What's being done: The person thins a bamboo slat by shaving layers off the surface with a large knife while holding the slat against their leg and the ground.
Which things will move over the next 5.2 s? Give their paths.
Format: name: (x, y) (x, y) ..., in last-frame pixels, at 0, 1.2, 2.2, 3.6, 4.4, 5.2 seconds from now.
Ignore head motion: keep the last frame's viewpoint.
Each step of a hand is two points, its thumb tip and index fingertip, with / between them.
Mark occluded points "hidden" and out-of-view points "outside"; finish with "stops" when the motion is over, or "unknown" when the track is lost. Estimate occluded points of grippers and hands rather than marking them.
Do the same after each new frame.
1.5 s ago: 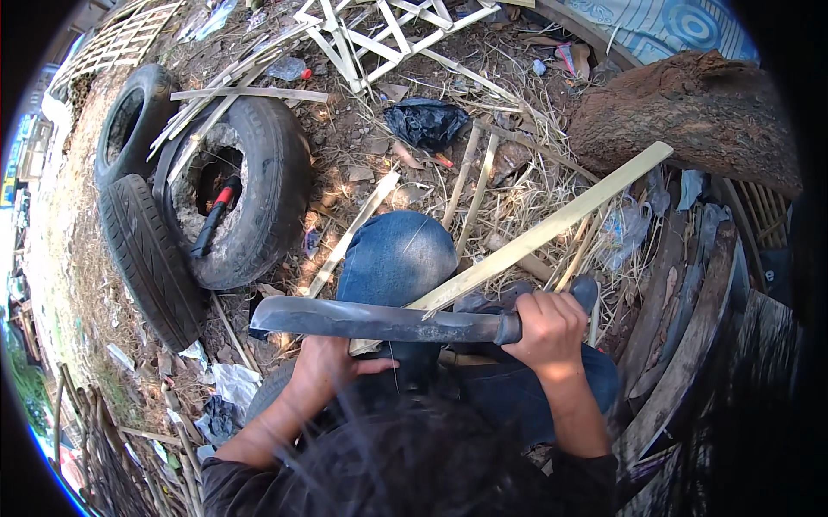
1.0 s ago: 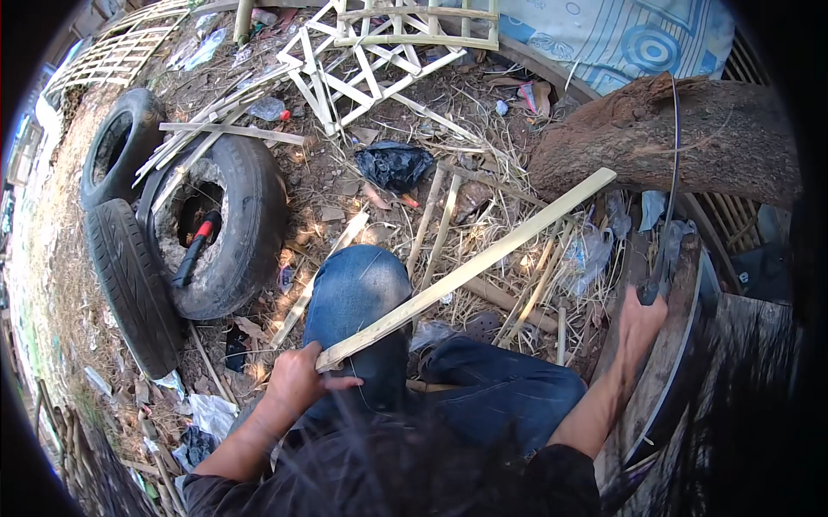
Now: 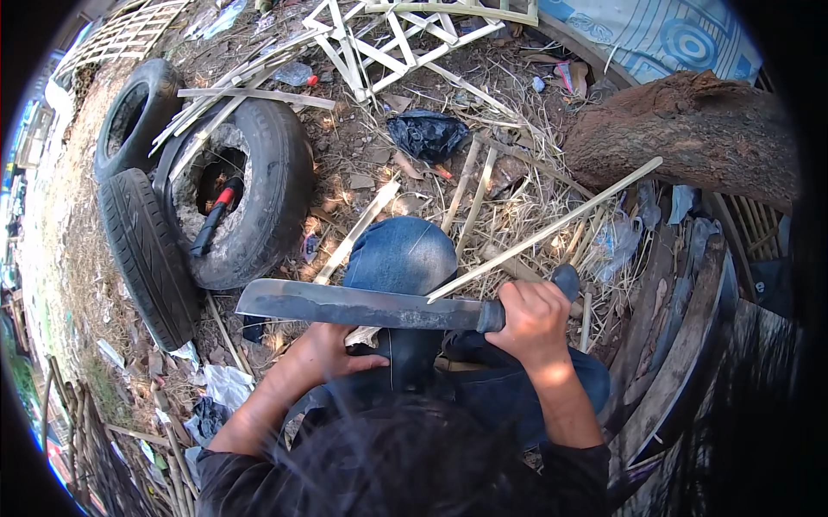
large knife with dark handle: (395, 310) (499, 174) (448, 258) (693, 183) (449, 233) (366, 253)
long pale bamboo slat: (511, 252) (504, 252) (507, 254) (497, 232) (493, 228) (501, 280)
left hand: (384, 366)/(379, 312) (371, 365)/(353, 343) (391, 364)/(358, 359) (376, 365)/(358, 348) (375, 366)/(352, 351) (371, 378)/(340, 358)
right hand: (490, 322)/(508, 305) (532, 314)/(545, 310) (552, 302)/(569, 285) (667, 281)/(673, 279) (557, 266)/(575, 248) (463, 328)/(485, 318)

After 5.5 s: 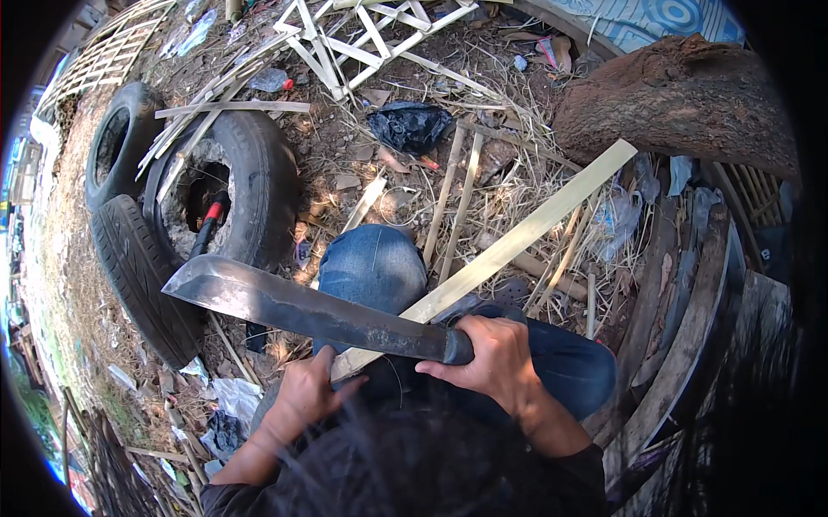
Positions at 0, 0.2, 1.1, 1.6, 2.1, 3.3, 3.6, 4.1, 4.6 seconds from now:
large knife with dark handle: (339, 321) (342, 327) (586, 157) (431, 276) (628, 142) (380, 173) (372, 244) (347, 245) (336, 281)
long pale bamboo slat: (489, 262) (492, 253) (493, 257) (480, 246) (454, 227) (514, 116) (496, 158) (444, 173) (447, 175)
left hand: (365, 380)/(333, 364) (368, 376)/(338, 360) (365, 367)/(334, 358) (351, 366)/(325, 355) (330, 362)/(305, 353) (405, 309)/(386, 291) (393, 349)/(372, 319) (380, 333)/(342, 329) (378, 335)/(340, 315)
right hand: (421, 362)/(459, 333) (436, 348)/(464, 328) (631, 247)/(646, 244) (539, 282)/(559, 269) (625, 247)/(628, 258) (487, 242)/(510, 209) (478, 275)/(497, 242) (459, 261)/(471, 243) (448, 275)/(460, 257)

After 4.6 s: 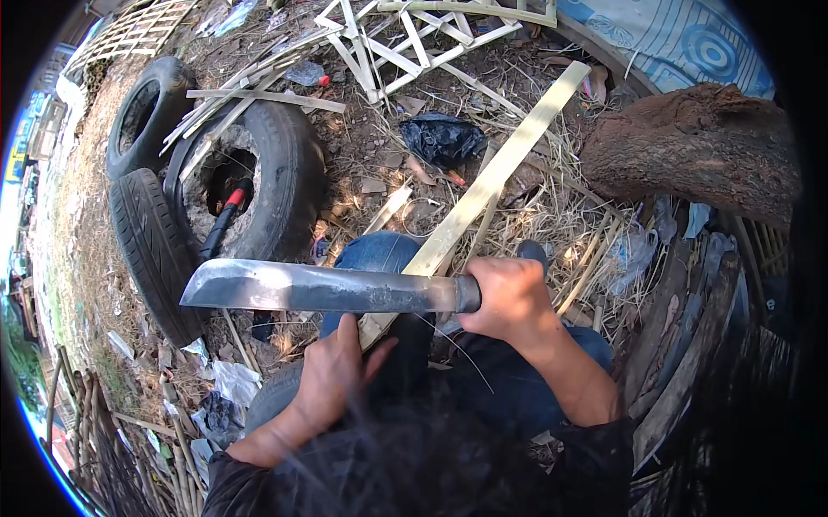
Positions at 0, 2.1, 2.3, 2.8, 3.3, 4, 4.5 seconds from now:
large knife with dark handle: (356, 291) (489, 120) (503, 119) (531, 119) (394, 257) (444, 204) (634, 123)
long pale bamboo slat: (475, 200) (471, 216) (483, 211) (467, 210) (457, 184) (448, 182) (457, 183)
left hand: (389, 346)/(355, 323) (387, 340)/(354, 332) (387, 339)/(354, 331) (372, 337)/(341, 328) (364, 335)/(335, 327) (351, 329)/(325, 322) (363, 330)/(332, 321)
right hand: (464, 298)/(477, 283) (549, 215)/(557, 214) (563, 217)/(573, 214) (568, 208)/(574, 201) (491, 263)/(501, 245) (526, 236)/(533, 224) (615, 209)/(616, 218)

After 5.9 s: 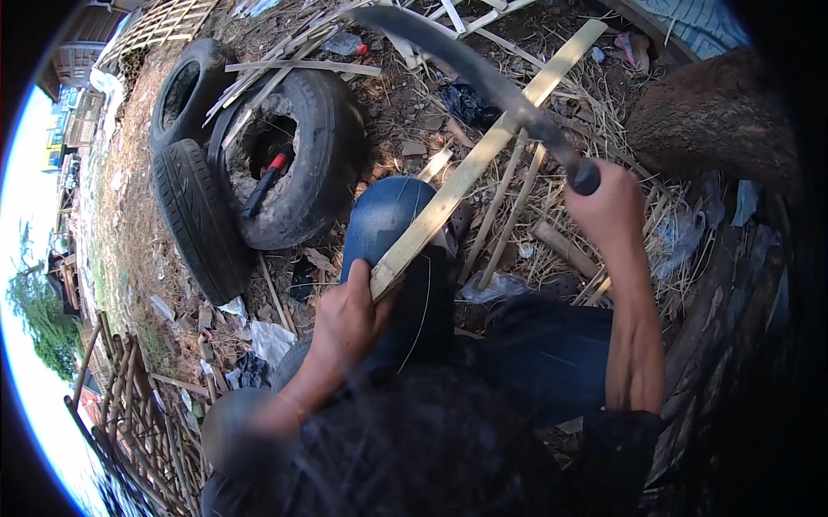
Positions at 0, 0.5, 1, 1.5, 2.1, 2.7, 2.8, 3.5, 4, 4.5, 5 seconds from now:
large knife with dark handle: (498, 90) (497, 64) (544, 8) (702, 92) (507, 53) (681, 24) (688, 29) (382, 206) (431, 187) (453, 192) (423, 155)
long pale bamboo slat: (481, 155) (500, 161) (537, 80) (598, 82) (546, 172) (429, 106) (425, 92) (483, 133) (474, 153) (490, 169) (462, 139)
left hand: (396, 286)/(372, 276) (396, 283)/(372, 277) (458, 294)/(435, 301) (538, 325)/(547, 275) (484, 51)/(517, 21) (369, 125)/(327, 92) (357, 132)/(307, 119) (386, 261)/(367, 270) (380, 276)/(366, 284) (390, 278)/(370, 284) (416, 292)/(370, 279)
right hand: (577, 190)/(583, 185) (587, 193)/(599, 192) (573, 185)/(584, 198) (577, 203)/(594, 208) (555, 229)/(578, 227) (645, 196)/(652, 199) (641, 192)/(650, 200) (496, 241)/(504, 229) (541, 214)/(555, 200) (567, 214)/(576, 196) (534, 219)/(541, 202)

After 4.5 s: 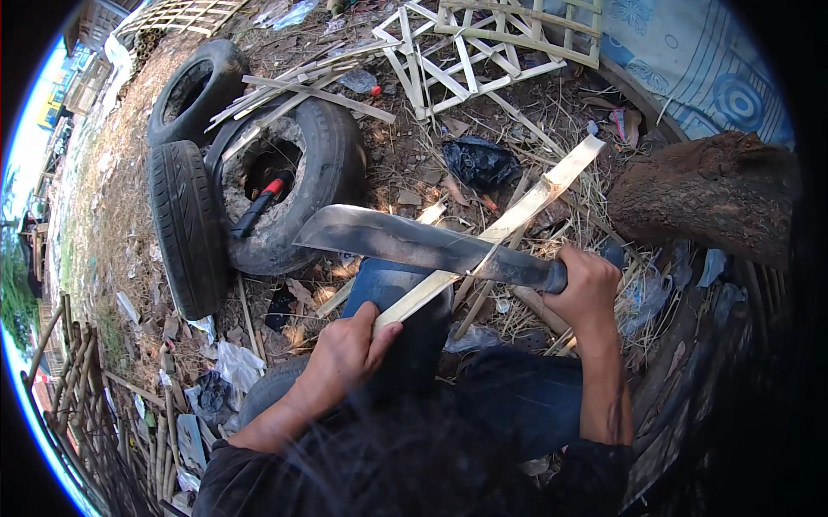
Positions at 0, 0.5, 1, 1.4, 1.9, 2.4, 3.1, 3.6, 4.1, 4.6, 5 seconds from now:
large knife with dark handle: (453, 252) (433, 215) (425, 232) (454, 177) (412, 247) (607, 137) (451, 182) (407, 243) (463, 166) (412, 219) (638, 147)
long pale bamboo slat: (492, 237) (472, 207) (475, 222) (474, 222) (474, 220) (470, 210) (461, 206) (472, 211) (469, 217) (475, 220) (467, 209)
left hand: (393, 325)/(371, 329) (417, 339)/(373, 324) (402, 324)/(374, 321) (387, 319)/(367, 321) (381, 318)/(363, 321) (380, 311)/(361, 322) (376, 313)/(357, 320) (379, 314)/(364, 318) (379, 314)/(359, 318) (387, 317)/(363, 318) (382, 314)/(356, 316)
right hand: (550, 278)/(560, 264) (522, 281)/(531, 268) (515, 283)/(532, 267) (527, 275)/(533, 257) (512, 272)/(524, 254) (597, 253)/(604, 256) (529, 264)/(543, 233) (505, 287)/(517, 263) (541, 260)/(553, 241) (511, 281)/(520, 261) (624, 235)/(627, 234)

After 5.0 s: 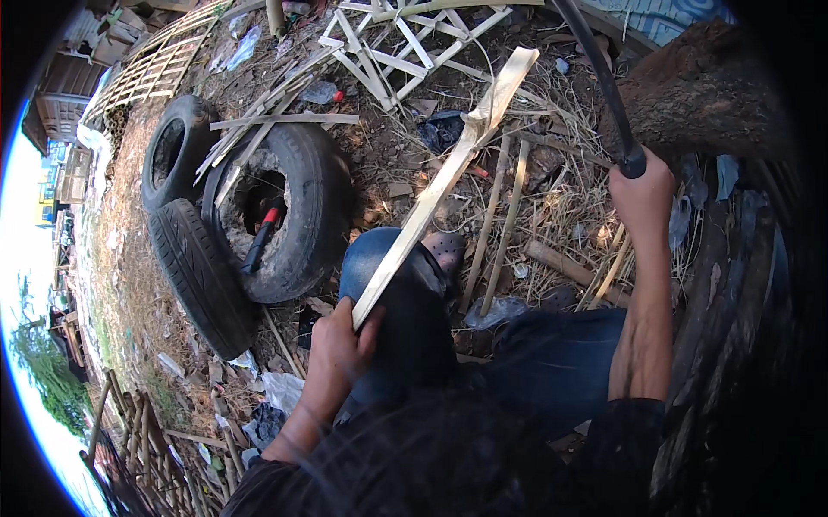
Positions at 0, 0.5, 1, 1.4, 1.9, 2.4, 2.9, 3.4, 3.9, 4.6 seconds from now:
large knife with dark handle: (600, 67) (411, 178) (434, 138) (448, 124) (396, 227) (475, 106) (431, 169) (579, 84) (483, 105) (432, 167)
long pale bamboo slat: (440, 186) (433, 191) (442, 189) (451, 190) (453, 192) (448, 179) (432, 175) (431, 168) (451, 174) (468, 234)
left hand: (381, 311)/(358, 319) (376, 312)/(358, 321) (375, 307)/(356, 319) (381, 309)/(358, 321) (377, 307)/(357, 321) (377, 304)/(355, 320) (373, 303)/(354, 322) (368, 300)/(353, 321) (376, 301)/(356, 319) (363, 338)/(356, 350)
right hand: (616, 167)/(619, 165) (521, 218)/(527, 193) (538, 198)/(545, 183) (538, 202)/(553, 183) (513, 214)/(522, 192) (566, 180)/(575, 164) (542, 193)/(550, 167) (587, 160)/(599, 150) (573, 182)/(581, 159) (534, 226)/(541, 199)

